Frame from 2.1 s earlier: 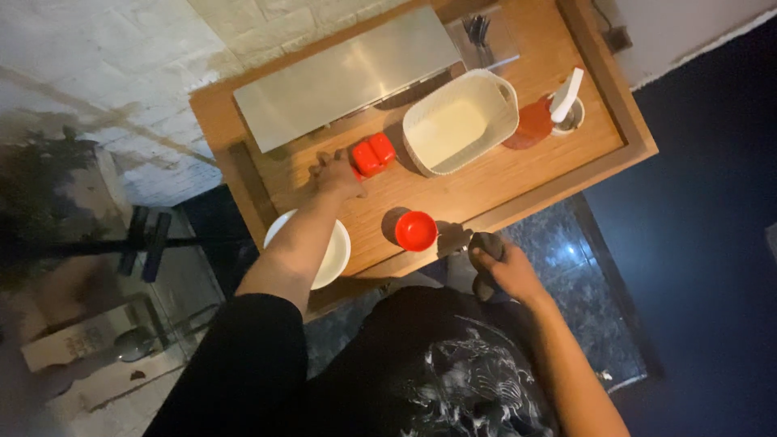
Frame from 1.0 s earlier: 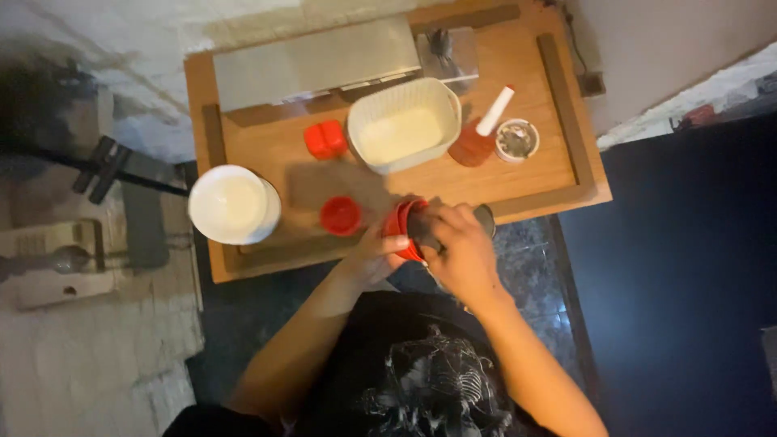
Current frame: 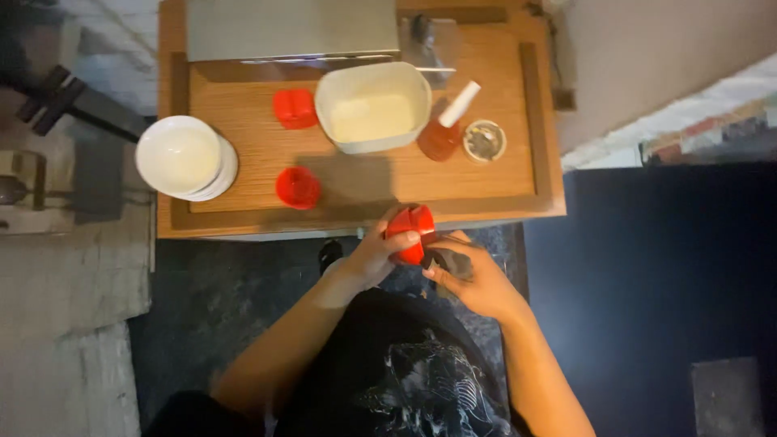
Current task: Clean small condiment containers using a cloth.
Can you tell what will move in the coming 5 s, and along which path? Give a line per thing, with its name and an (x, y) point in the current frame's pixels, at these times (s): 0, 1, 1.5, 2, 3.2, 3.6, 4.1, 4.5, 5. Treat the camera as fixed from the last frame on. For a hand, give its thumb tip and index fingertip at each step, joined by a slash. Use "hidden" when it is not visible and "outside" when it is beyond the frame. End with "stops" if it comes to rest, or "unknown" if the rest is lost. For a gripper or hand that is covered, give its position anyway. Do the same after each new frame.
dark grey cloth: (449, 260) (379, 146) (315, 151) (255, 141) (313, 148) (349, 205) (350, 206) (341, 214) (369, 203)
small round red bowl: (415, 228) (340, 157) (314, 188) (257, 156) (275, 150) (323, 198) (305, 191) (323, 196) (316, 190)
small round red bowl: (404, 240) (299, 215) (287, 233) (253, 227) (251, 227) (277, 224) (292, 228) (300, 240) (284, 215)
left hand: (413, 237)/(422, 210) (325, 175)/(343, 170) (305, 209)/(303, 202) (251, 173)/(279, 173) (241, 159)/(269, 170) (317, 223)/(324, 225) (303, 195)/(302, 196) (315, 208)/(303, 189) (281, 183)/(301, 171)
right hand: (424, 277)/(424, 251) (360, 135)/(370, 136) (301, 167)/(304, 143) (250, 145)/(249, 116) (314, 134)/(323, 129) (358, 174)/(360, 176) (367, 171)/(361, 174) (326, 205)/(339, 199) (358, 206)/(369, 179)

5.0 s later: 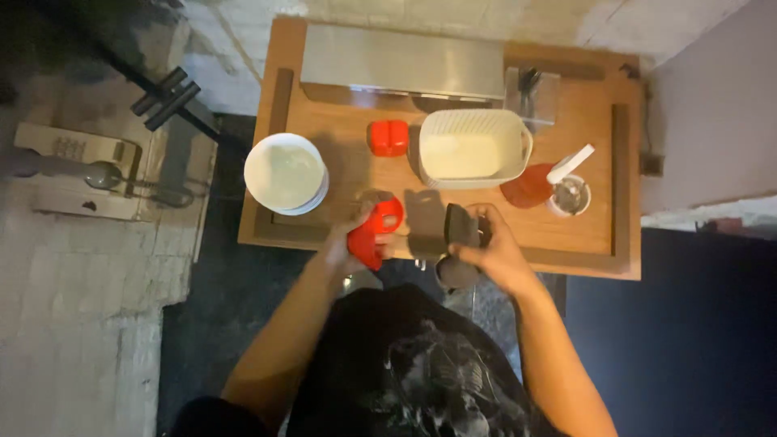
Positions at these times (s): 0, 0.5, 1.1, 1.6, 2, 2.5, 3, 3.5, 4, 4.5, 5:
dark grey cloth: (459, 243) (512, 301) (516, 355) (460, 313) (397, 268) (392, 253) (385, 245) (384, 243) (385, 229) (383, 252) (460, 228)
small round red bowl: (368, 240) (491, 289) (525, 310) (436, 286) (370, 265) (379, 269) (378, 261) (366, 239) (353, 215) (355, 202) (396, 223)
left hand: (372, 209)/(389, 198) (491, 253)/(510, 256) (529, 311)/(522, 284) (424, 277)/(436, 265) (365, 242)/(380, 232) (372, 250)/(394, 239) (354, 230)/(399, 225) (371, 219)/(407, 237) (323, 206)/(372, 192) (369, 216)/(349, 188) (412, 242)/(407, 210)
right hand: (450, 245)/(460, 218) (506, 305)/(502, 286) (525, 319)/(512, 307) (462, 323)/(455, 309) (404, 281)/(405, 259) (377, 264)/(377, 244) (378, 246)/(379, 229) (384, 251)/(384, 231) (387, 215)/(381, 221) (394, 224)/(388, 221) (456, 229)/(466, 221)

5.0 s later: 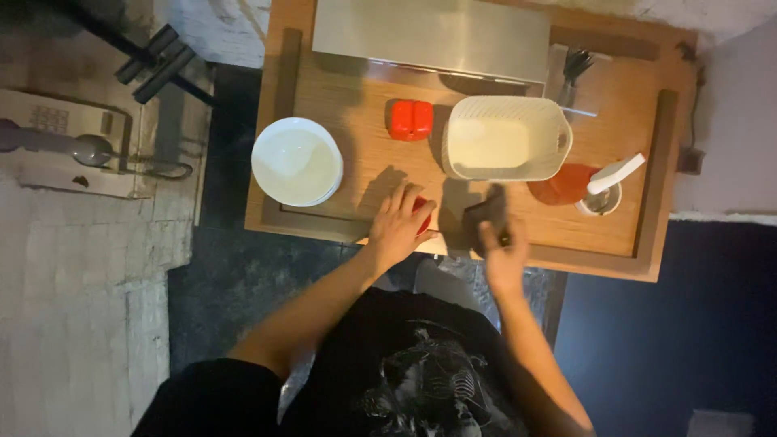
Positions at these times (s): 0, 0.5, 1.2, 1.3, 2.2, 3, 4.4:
dark grey cloth: (486, 221) (432, 219) (448, 212) (448, 212) (448, 212) (448, 212) (435, 207)
stack of round red bowls: (420, 216) (420, 216) (407, 224) (404, 222) (377, 96) (364, 111) (365, 83)
small round red bowl: (420, 215) (420, 213) (409, 223) (405, 220) (374, 95) (364, 107) (364, 80)
red divided sauce dish: (410, 119) (410, 119) (410, 119) (410, 119) (410, 119) (410, 119) (410, 140)
left hand: (435, 236)/(434, 202) (413, 227)/(419, 201) (397, 218)/(380, 199) (403, 217)/(392, 206) (370, 106)/(384, 66) (350, 112)/(337, 93) (404, 163)/(420, 128)
right hand: (483, 225)/(495, 216) (441, 228)/(442, 196) (408, 201)/(400, 194) (407, 202)/(398, 196) (394, 104)/(402, 76) (370, 139)/(395, 119) (460, 208)/(458, 204)

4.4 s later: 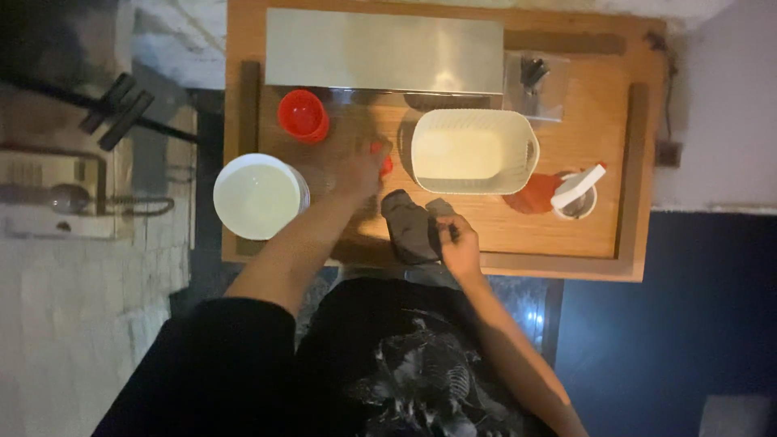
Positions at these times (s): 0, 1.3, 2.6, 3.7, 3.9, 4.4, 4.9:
dark grey cloth: (413, 227) (442, 216) (321, 218) (339, 231) (351, 239) (382, 233) (436, 203)
red divided sauce dish: (381, 158) (404, 242) (341, 184) (320, 180) (322, 174) (353, 202) (375, 228)
red divided sauce dish: (384, 165) (372, 195) stops
left hand: (378, 182)/(390, 145) (380, 213)/(415, 208) (331, 170)/(368, 176) (287, 149)/(341, 141) (276, 148)/(334, 127) (305, 194)/(345, 167) (319, 228)/(358, 186)
right hand: (441, 224)/(438, 220) (412, 232)/(418, 200) (323, 242)/(317, 199) (367, 221)/(351, 174) (363, 229)/(331, 194) (400, 224)/(373, 201) (446, 201)/(439, 163)

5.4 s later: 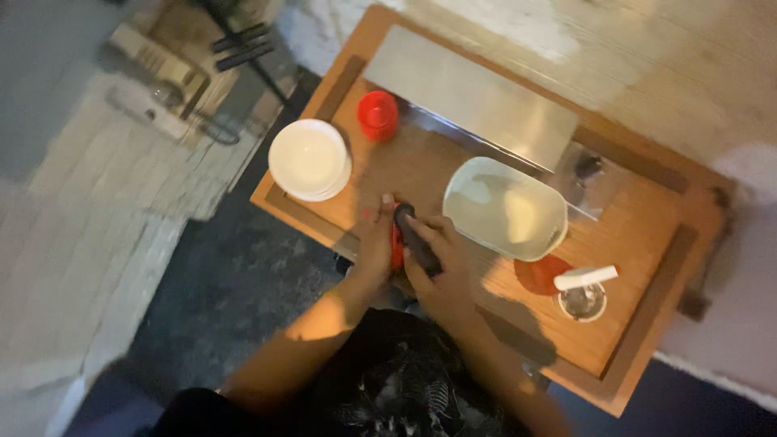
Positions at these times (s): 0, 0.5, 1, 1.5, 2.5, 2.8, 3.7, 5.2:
dark grey cloth: (415, 239) (430, 219) (430, 200) (424, 211) (346, 284) (289, 352) outside (378, 336)
red divided sauce dish: (396, 240) (408, 191) (414, 203) (454, 192) (331, 257) (280, 314) outside (359, 312)
left hand: (383, 197)/(406, 205) (381, 150)/(441, 154) (411, 157)/(460, 169) (431, 175)/(484, 189) (290, 252)/(330, 225) (237, 310)/(271, 283) outside/(156, 413) (370, 296)/(384, 300)
right hand: (405, 255)/(407, 225) (420, 238)/(424, 202) (408, 222)/(411, 189) (416, 231)/(429, 203) (357, 290)/(356, 262) (299, 361)/(287, 338) outside (388, 304)/(382, 290)

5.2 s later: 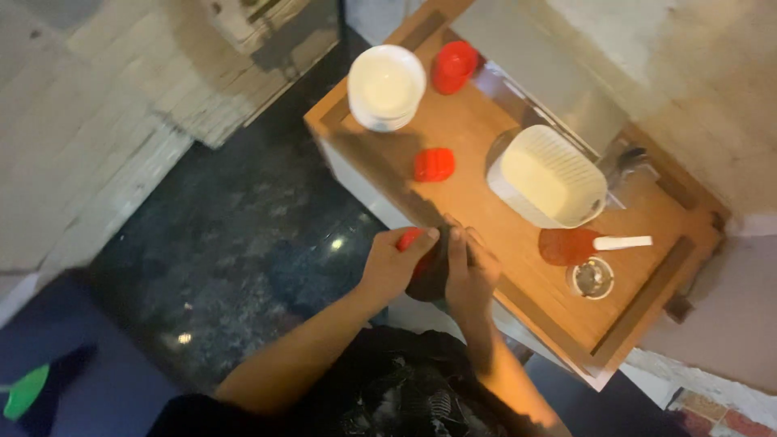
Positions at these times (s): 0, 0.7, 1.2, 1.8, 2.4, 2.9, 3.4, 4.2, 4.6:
dark grey cloth: (432, 265) (494, 200) (448, 161) (450, 167) (450, 164) (440, 167) (453, 179) (526, 201) (515, 189)
red divided sauce dish: (412, 244) (483, 167) (419, 164) (434, 144) (432, 136) (435, 132) (464, 147) (517, 164) (526, 152)
left hand: (430, 229)/(434, 241) (478, 179)/(480, 160) (428, 176)/(440, 161) (432, 156)/(443, 145) (433, 149)/(441, 142) (434, 143)/(443, 141) (458, 149)/(465, 147) (523, 171)/(524, 163) (523, 166)/(523, 162)
right hand: (453, 236)/(443, 226) (534, 187)/(514, 181) (454, 142)/(454, 155) (470, 157)/(459, 176) (470, 153)/(460, 174) (456, 160)/(447, 169) (486, 181)/(482, 176) (559, 188)/(540, 185) (546, 189)/(539, 175)

